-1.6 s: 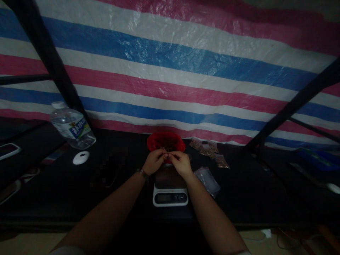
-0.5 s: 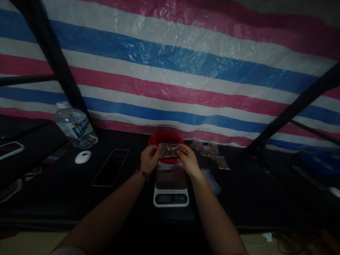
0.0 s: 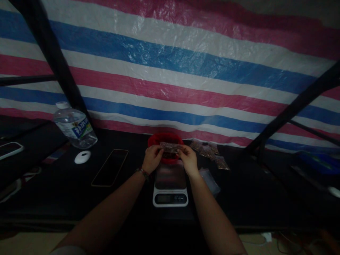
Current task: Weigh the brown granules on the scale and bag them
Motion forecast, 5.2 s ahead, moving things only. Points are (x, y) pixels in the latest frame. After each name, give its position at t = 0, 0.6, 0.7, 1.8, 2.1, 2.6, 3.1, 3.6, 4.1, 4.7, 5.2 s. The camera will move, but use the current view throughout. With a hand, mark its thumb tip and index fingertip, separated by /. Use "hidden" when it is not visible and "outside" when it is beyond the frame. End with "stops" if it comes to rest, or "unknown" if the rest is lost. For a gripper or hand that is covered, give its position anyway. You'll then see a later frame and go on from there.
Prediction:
small clear zip bag: (171, 148) (171, 150) (171, 150) (171, 151) (172, 147) (170, 151) (210, 176) (203, 176) (204, 176) (205, 174) (200, 174)
left hand: (163, 150)/(164, 149) (163, 153)/(165, 148) (163, 154)/(165, 149) (164, 151)/(165, 144) (165, 152)/(161, 140) (165, 151)/(163, 142) (166, 153)/(168, 150) stops
right hand: (178, 150)/(178, 146) (180, 150)/(176, 146) (180, 150)/(176, 146) (176, 153)/(173, 150) (176, 150)/(175, 151) (173, 152)/(174, 147) (215, 174)/(225, 164) (201, 183)/(209, 166) (205, 182)/(209, 165) (207, 178)/(212, 162) (193, 176)/(201, 163)

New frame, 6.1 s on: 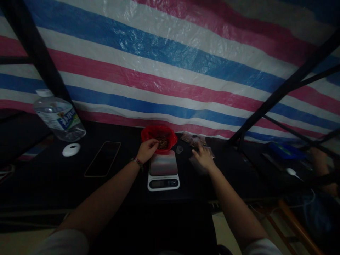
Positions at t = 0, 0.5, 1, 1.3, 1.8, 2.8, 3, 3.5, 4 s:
small clear zip bag: (196, 142) (190, 140) (159, 139) (158, 141) (158, 144) stops
left hand: (158, 144)/(159, 143) (154, 142)/(156, 141) (154, 139)/(153, 141) (157, 141)/(157, 141) (160, 145)/(159, 148) stops
right hand: (193, 151)/(199, 143) (195, 136)/(194, 135) (165, 140)/(166, 134) (163, 145)/(160, 140) (160, 148)/(156, 143) (162, 145)/(160, 144) (162, 145)/(159, 144) (162, 146)/(160, 147) (161, 148)/(160, 150)

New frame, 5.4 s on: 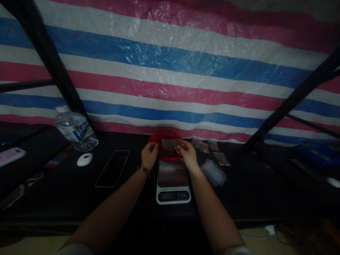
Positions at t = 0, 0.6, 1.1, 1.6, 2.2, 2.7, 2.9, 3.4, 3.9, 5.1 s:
small clear zip bag: (171, 145) (172, 150) (175, 149) (176, 145) (178, 144) (178, 143) (198, 146) (212, 168) (215, 169) (186, 172)
left hand: (158, 145)/(158, 146) (166, 152)/(167, 155) (166, 158)/(167, 162) (165, 158)/(172, 152) (169, 158)/(175, 156) (161, 149)/(163, 146) (161, 148)/(161, 145) (160, 148)/(161, 146) (159, 148)/(160, 145) (181, 171)/(182, 169)
right hand: (178, 146)/(179, 142) (177, 148)/(174, 145) (181, 145)/(181, 144) (182, 145)/(182, 143) (189, 142)/(185, 143) (184, 148)/(184, 137) (203, 150)/(201, 143) (220, 171)/(220, 167) (224, 170)/(224, 167) (192, 176)/(190, 165)

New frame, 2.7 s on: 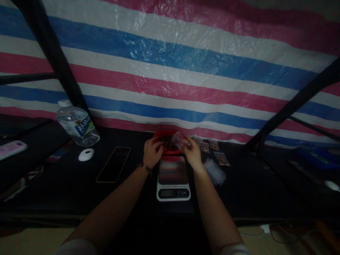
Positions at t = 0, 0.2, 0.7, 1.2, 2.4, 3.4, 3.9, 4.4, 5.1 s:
small clear zip bag: (179, 141) (199, 146) (213, 170) (217, 171) (191, 177) (214, 169) (210, 166) (213, 169) (217, 173)
small clear zip bag: (222, 159) (222, 159) (222, 159) (222, 159) (222, 159) (222, 159) (222, 159) (222, 159) (223, 151)
left hand: (162, 147)/(164, 144) (162, 146)/(162, 143) (161, 146)/(162, 144) (160, 145)/(161, 143) (182, 169)/(183, 168) (176, 163)/(180, 160) (177, 162)/(180, 161) (177, 163)/(181, 161) (174, 158)/(176, 158)
right hand: (186, 146)/(186, 136) (204, 149)/(202, 143) (220, 170)/(220, 166) (225, 169)/(224, 167) (193, 174)/(191, 163) (214, 170)/(218, 157) (206, 171)/(210, 153) unknown

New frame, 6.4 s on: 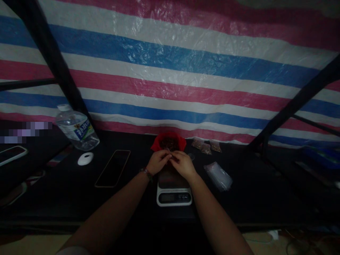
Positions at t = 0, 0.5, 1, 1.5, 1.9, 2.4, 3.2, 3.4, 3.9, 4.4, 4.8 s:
small clear zip bag: (169, 152) (170, 154) (170, 154) (173, 151) (175, 148) (175, 148) (169, 150) (168, 151) (222, 168) (241, 200) (261, 201)
left hand: (171, 156)/(172, 157) (171, 158)/(171, 161) (165, 156)/(167, 160) (163, 151)/(164, 154) (165, 150)/(166, 148) (164, 149)/(166, 147) (160, 153)/(163, 150) (159, 153)/(162, 151) (160, 151)/(163, 148) stops
right hand: (171, 159)/(167, 154) (173, 157)/(172, 160) (176, 156)/(173, 156) (178, 152)/(176, 146) (179, 151)/(178, 147) (181, 149)/(180, 146) (179, 142)/(176, 142) (179, 143)/(176, 142) (212, 158)/(219, 148) (226, 184)/(222, 178) (238, 175)/(237, 172)

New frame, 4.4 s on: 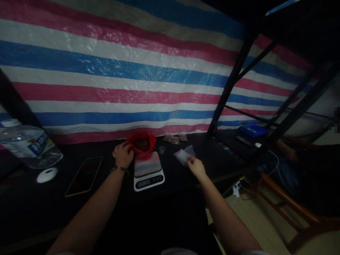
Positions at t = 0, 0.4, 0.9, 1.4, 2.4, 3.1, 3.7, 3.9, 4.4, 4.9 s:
small clear zip bag: (183, 157) (191, 154) (184, 154) (178, 154) (181, 153) stops
small clear zip bag: (175, 140) (175, 140) (175, 140) (175, 140) hidden (138, 146) (138, 147) (139, 148) stops
left hand: (131, 150)/(133, 145) (131, 150)/(133, 146) (132, 149)/(133, 146) (132, 150)/(134, 146) (133, 149)/(138, 147) (135, 145)/(134, 147) (139, 147)/(140, 148) (141, 149)/(143, 150) (143, 150)/(145, 152) (139, 151)/(140, 153)
right hand: (189, 161)/(187, 158) (195, 152)/(196, 151) (190, 153)/(192, 145) (176, 158)/(179, 150) unknown

